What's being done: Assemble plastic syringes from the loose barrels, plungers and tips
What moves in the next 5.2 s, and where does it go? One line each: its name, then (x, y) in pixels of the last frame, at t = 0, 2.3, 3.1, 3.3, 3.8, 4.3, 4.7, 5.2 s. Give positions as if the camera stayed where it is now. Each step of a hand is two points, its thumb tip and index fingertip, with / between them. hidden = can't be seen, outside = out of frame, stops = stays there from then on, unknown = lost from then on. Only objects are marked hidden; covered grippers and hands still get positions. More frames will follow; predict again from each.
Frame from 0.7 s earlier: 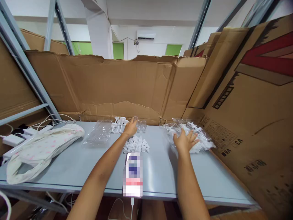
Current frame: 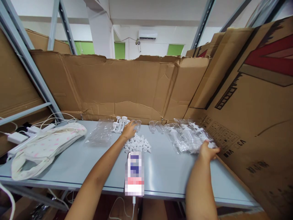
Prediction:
clear plastic bag: (201, 137) (158, 114) (136, 129) (137, 129) (137, 130) (138, 131) (138, 131) (141, 131)
plastic syringe with white plunger: hidden (159, 115) (138, 131) (139, 131) (139, 131) (140, 131) (141, 131) (144, 132)
bunch of white syringe tips: hidden (171, 126) (148, 141) (149, 141) (150, 141) (151, 142) (152, 142) (154, 141)
left hand: (135, 130)/(137, 124) (128, 129)/(129, 122) (122, 125)/(124, 121) (123, 126)/(123, 121) (123, 127)/(120, 121) (123, 127)/(122, 123) (123, 127)/(123, 122) (128, 134)/(131, 128)
right hand: (204, 141)/(217, 148) (173, 125)/(174, 122) (149, 134)/(150, 135) (149, 134)/(150, 135) (150, 134)/(149, 129) (151, 133)/(147, 131) (151, 133)/(148, 131) (154, 132)/(152, 132)

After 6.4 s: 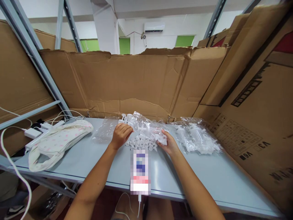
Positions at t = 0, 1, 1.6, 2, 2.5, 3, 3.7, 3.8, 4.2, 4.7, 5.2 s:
plastic syringe with white plunger: (151, 130) (150, 131) (150, 131) (149, 130) (148, 132) (147, 133) stops
left hand: (132, 132)/(134, 131) (132, 132)/(131, 133) (129, 129)/(128, 129) (123, 122)/(122, 124) (128, 128)/(129, 124) (125, 125)/(125, 127) (117, 121)/(116, 118) (120, 121)/(119, 118) (127, 127)/(128, 126) (126, 131)/(128, 128) (129, 138)/(133, 133)
right hand: (161, 130)/(159, 131) (161, 130)/(161, 132) (161, 131)/(160, 132) (161, 130)/(160, 132) (158, 132)/(157, 133) (157, 133)/(156, 132) (158, 132)/(159, 133) (157, 133)/(158, 134) (158, 132)/(158, 132) (158, 133)/(156, 130) (157, 135)/(157, 135)

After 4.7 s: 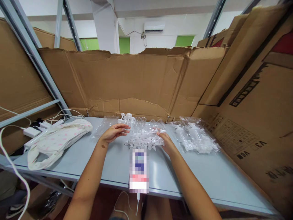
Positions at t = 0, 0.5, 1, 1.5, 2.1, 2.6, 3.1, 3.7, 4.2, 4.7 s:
clear plastic bag: (144, 131) (145, 134) (146, 134) (145, 136) (143, 138) (144, 135) (147, 125) (151, 122) (152, 121) (151, 124)
plastic syringe with white plunger: (146, 133) (147, 134) (147, 134) (146, 135) (145, 136) (140, 133) (125, 121) (114, 143) (118, 144) (122, 141)
bunch of white syringe tips: (158, 141) (158, 142) (158, 143) (158, 143) (157, 144) (157, 142) (162, 138) (164, 136) stops
left hand: (125, 130)/(127, 128) (128, 137)/(132, 133) (130, 137)/(135, 131) (131, 139)/(137, 132) (135, 140)/(139, 132) (131, 130)/(134, 128) (114, 122)/(116, 117) (107, 146)/(106, 140) (112, 149)/(112, 144) (116, 145)/(117, 140)
right hand: (157, 133)/(155, 130) (156, 134)/(156, 134) (156, 135)/(154, 132) (156, 135)/(155, 133) (154, 136)/(152, 132) (155, 135)/(152, 130) (162, 130)/(159, 126) (165, 128)/(163, 125) stops

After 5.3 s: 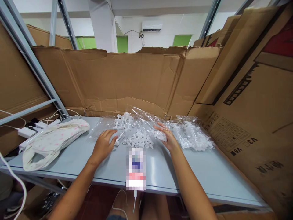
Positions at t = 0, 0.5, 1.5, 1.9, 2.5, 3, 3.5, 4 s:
clear plastic bag: (147, 123) (144, 125) (145, 131) (150, 125) (151, 119) (156, 117) (152, 123) (154, 122)
bunch of white syringe tips: (160, 135) (158, 136) (157, 139) (158, 129) (160, 125) (151, 128) (147, 131) (147, 133)
left hand: (117, 137)/(118, 132) (125, 115)/(125, 109) (130, 132)/(136, 128) (129, 126)/(134, 121) (130, 125)/(135, 120) (135, 129)/(140, 124) (140, 132)/(144, 128) (142, 143)/(146, 133)
right hand: (161, 127)/(158, 124) (158, 129)/(156, 124) (157, 131)/(153, 127) (169, 127)/(158, 121) (172, 129)/(162, 119) (162, 128)/(159, 120) (150, 134)/(151, 124) (153, 131)/(153, 124)

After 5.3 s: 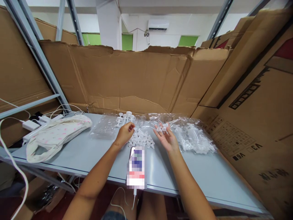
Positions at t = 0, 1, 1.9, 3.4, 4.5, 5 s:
clear plastic bag: (163, 121) (165, 121) (163, 118) (169, 119) (164, 116) (165, 116)
bunch of white syringe tips: (162, 128) (159, 129) (149, 132) hidden hidden hidden
left hand: (133, 131)/(136, 129) (134, 124)/(137, 122) (142, 130)/(145, 128) (137, 138)/(142, 138) (143, 135)/(146, 128) (144, 137)/(146, 132)
right hand: (167, 127)/(167, 122) (165, 127)/(165, 122) (158, 130)/(160, 121) (168, 126)/(170, 119) (160, 129)/(160, 120) (162, 128)/(160, 120)

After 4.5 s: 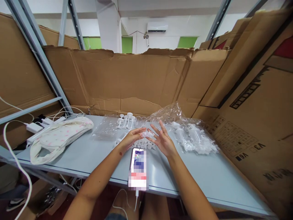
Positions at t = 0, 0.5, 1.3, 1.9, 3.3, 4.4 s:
clear plastic bag: (165, 117) (166, 117) (167, 117) (166, 116) (165, 116) (159, 118)
left hand: (145, 136)/(147, 129) (145, 138)/(147, 133) (139, 138)/(142, 135) (145, 134)/(144, 134) (144, 135)/(146, 134) (133, 122)/(140, 124)
right hand: (161, 130)/(161, 121) (163, 129)/(161, 121) (165, 127)/(165, 120) (162, 130)/(163, 120) (158, 131)/(155, 125) (163, 129)/(158, 125)

